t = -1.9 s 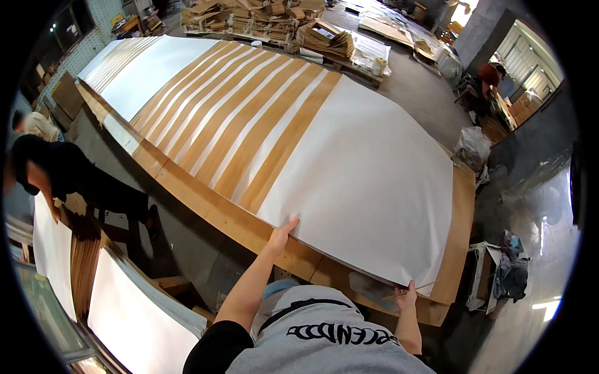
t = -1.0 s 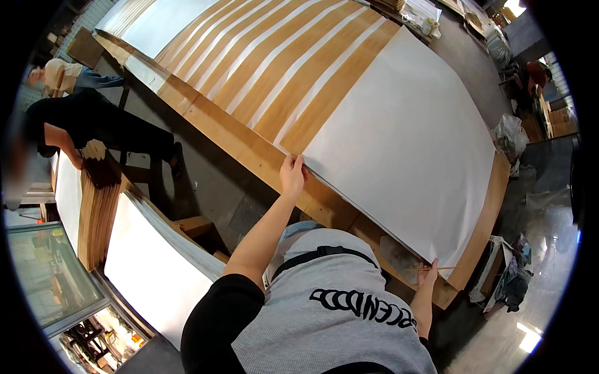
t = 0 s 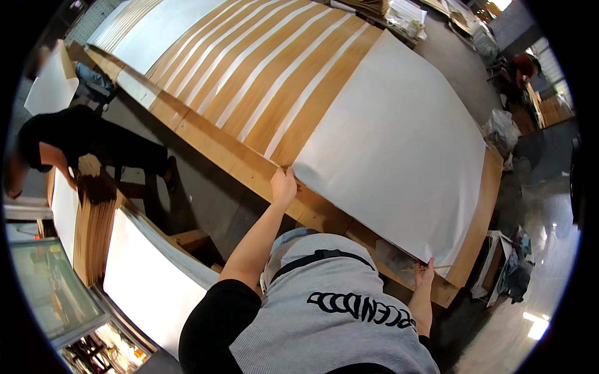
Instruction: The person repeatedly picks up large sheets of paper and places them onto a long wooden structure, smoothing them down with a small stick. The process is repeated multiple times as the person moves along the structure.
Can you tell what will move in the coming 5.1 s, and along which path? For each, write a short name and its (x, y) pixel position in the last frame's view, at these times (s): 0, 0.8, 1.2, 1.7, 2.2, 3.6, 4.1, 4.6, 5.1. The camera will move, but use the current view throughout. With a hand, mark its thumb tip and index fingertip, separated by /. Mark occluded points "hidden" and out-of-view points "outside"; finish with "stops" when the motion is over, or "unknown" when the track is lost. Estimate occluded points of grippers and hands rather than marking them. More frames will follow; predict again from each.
thin wooden stick: (427, 268) (421, 265) (421, 265) (433, 276) (365, 143) (442, 106) (443, 99) (381, 80) (397, 53)
white sheet bundled with brown sheets: (398, 150) (399, 156) (404, 158) (405, 154) (413, 138) (398, 143) stops
left hand: (291, 168)/(292, 176) (334, 205)/(341, 197) (333, 203)/(340, 195) (343, 192)/(349, 181) (350, 158)/(358, 140) (336, 166)/(341, 149) (343, 162)/(348, 147) (346, 165)/(352, 149) (343, 165)/(347, 152)
right hand: (435, 257)/(429, 254) (426, 255)/(422, 253) (426, 257)/(421, 253) (434, 268)/(430, 268) (373, 147)/(366, 136) (442, 110)/(440, 101) (435, 96)/(438, 99) (381, 84)/(373, 76) (398, 56)/(397, 51)

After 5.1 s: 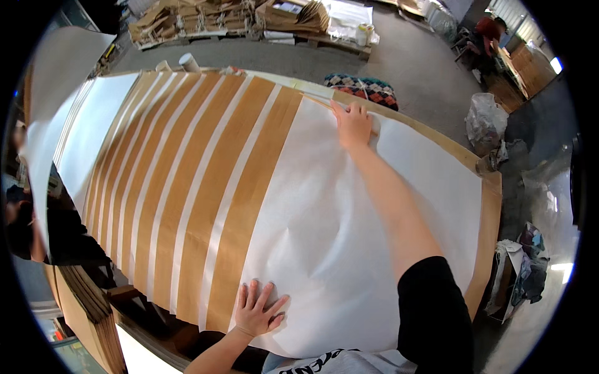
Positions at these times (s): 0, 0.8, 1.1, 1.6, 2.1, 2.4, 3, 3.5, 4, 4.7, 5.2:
thin wooden stick: (337, 109) (449, 262) (426, 297) (424, 323) outside outside outside outside outside outside outside
left hand: (283, 314)/(286, 298) (278, 306)/(281, 286) (274, 301)/(282, 283) (333, 370)/(333, 363) outside outside outside outside stops
right hand: (338, 113)/(335, 105) (445, 272)/(451, 261) (428, 302)/(432, 291) (425, 332)/(424, 327) outside outside outside outside outside outside outside

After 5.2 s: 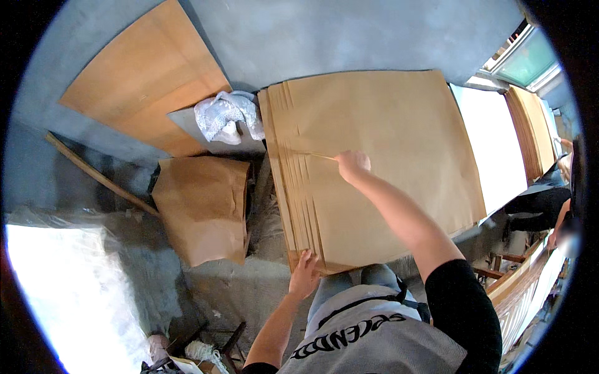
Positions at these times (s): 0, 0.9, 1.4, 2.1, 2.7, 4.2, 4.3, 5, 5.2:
thin wooden stick: (331, 158) (330, 166) (351, 199) (426, 242) (454, 222) (475, 236) (479, 236) (479, 219) (480, 218)
bunch of brown paper sheets: (384, 166) (379, 160) (380, 174) (398, 182) (393, 166) (401, 179) (406, 178) stops
large white paper sheet: (491, 148) (491, 148) (491, 148) (491, 148) (491, 148) (491, 148) (491, 148) (484, 154) (483, 156)
left hand: (316, 273)/(316, 258) (313, 268)/(315, 259) (300, 215)/(298, 214) (378, 248)/(378, 248) (366, 253)/(365, 254) (359, 257)/(360, 259) (358, 258)/(359, 260) (356, 259)/(353, 262) (356, 260)/(352, 262)
right hand: (338, 161)/(337, 162) (340, 173)/(330, 170) (372, 206)/(365, 200) (417, 258)/(412, 260) (452, 227)/(450, 234) (469, 236)/(465, 240) (472, 235)/(469, 239) (478, 219)/(478, 219) (478, 217)/(478, 217)

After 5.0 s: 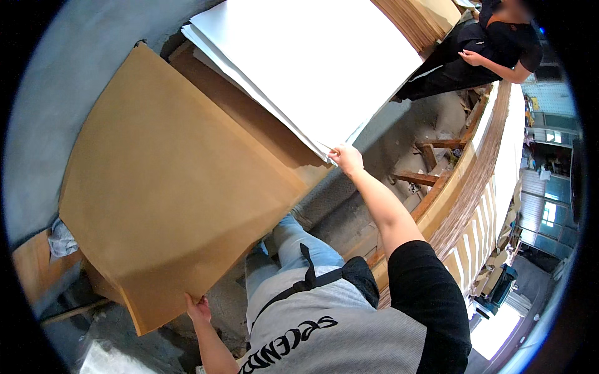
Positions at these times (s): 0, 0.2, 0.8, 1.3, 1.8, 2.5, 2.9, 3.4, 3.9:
thin wooden stick: (337, 153) (339, 152) (345, 127) (159, 272) (187, 314) (314, 195) (298, 191) (332, 178) (337, 184)
bunch of brown paper sheets: (168, 187) (171, 189) (166, 188) (135, 228) (181, 298) (230, 276) (231, 275) (158, 290) (151, 289)
large white paper sheet: (309, 56) (309, 61) (295, 45) (195, 221) (138, 252) (159, 228) (153, 228) (174, 225) (171, 228)
left hand: (184, 294)/(190, 291) (185, 293)/(191, 289) (197, 290)/(201, 285) (210, 275)/(212, 267) (213, 275)/(215, 266) (207, 301)/(213, 298) (198, 310)/(204, 307) stops
right hand: (333, 156)/(335, 153) (333, 153)/(335, 151) (347, 112)/(343, 115) (168, 279)/(169, 272) (195, 315)/(194, 308) (302, 190)/(301, 191) (286, 180)/(291, 183) (314, 159)/(317, 162) (317, 165)/(321, 168)

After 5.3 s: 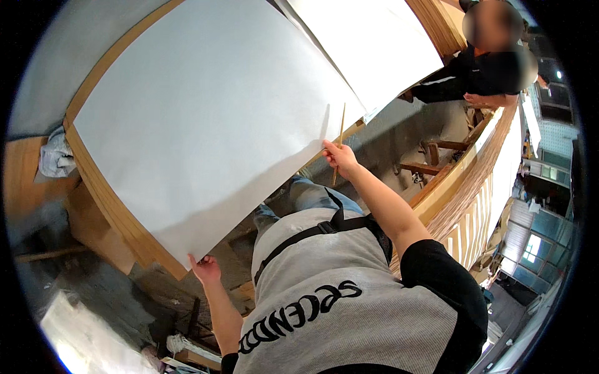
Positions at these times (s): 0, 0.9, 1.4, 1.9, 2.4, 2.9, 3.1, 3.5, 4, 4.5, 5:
thin wooden stick: (339, 145) (315, 142) (496, 278) outside outside (278, 328) (276, 325) (270, 321) stops
bunch of brown paper sheets: (108, 201) (135, 33) (334, 76) (507, 323) (470, 313) (421, 279) (420, 277) (420, 272) stops
large white paper sheet: (211, 122) (198, 113) (416, 104) (400, 281) (375, 344) (343, 297) (343, 296) (344, 294) (342, 300) (342, 294) (341, 293)
left hand: (189, 254)/(196, 251) (132, 228)/(131, 224) unknown
right hand: (326, 143)/(326, 151) (309, 144)/(308, 155) (495, 270)/(477, 273) unknown

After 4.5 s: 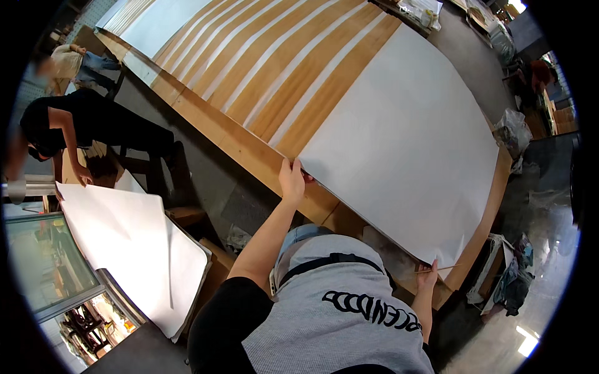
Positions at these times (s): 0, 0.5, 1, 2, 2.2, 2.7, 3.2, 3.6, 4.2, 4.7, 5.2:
thin wooden stick: (431, 270) (431, 271) (428, 269) (422, 270) (423, 271) (407, 243) (288, 332) outside outside outside outside
bunch of brown paper sheets: (335, 86) (336, 88) (328, 86) (317, 60) (309, 69) (309, 69) (309, 69) hidden hidden hidden hidden
left hand: (296, 159)/(300, 165) (298, 158)/(299, 165) (322, 172)/(315, 164) (340, 201)/(349, 197) (338, 200)/(347, 197) (345, 276)/(347, 272) (339, 350)/(337, 348) (363, 349)/(360, 349) (384, 343)/(382, 343) (378, 356)/(376, 356) (376, 358)/(374, 356)
right hand: (437, 261)/(433, 257) (436, 261)/(432, 257) (432, 261)/(429, 256) (421, 264)/(413, 266) (420, 272)/(414, 274) (414, 251)/(409, 250) (292, 329)/(288, 326) outside outside outside outside

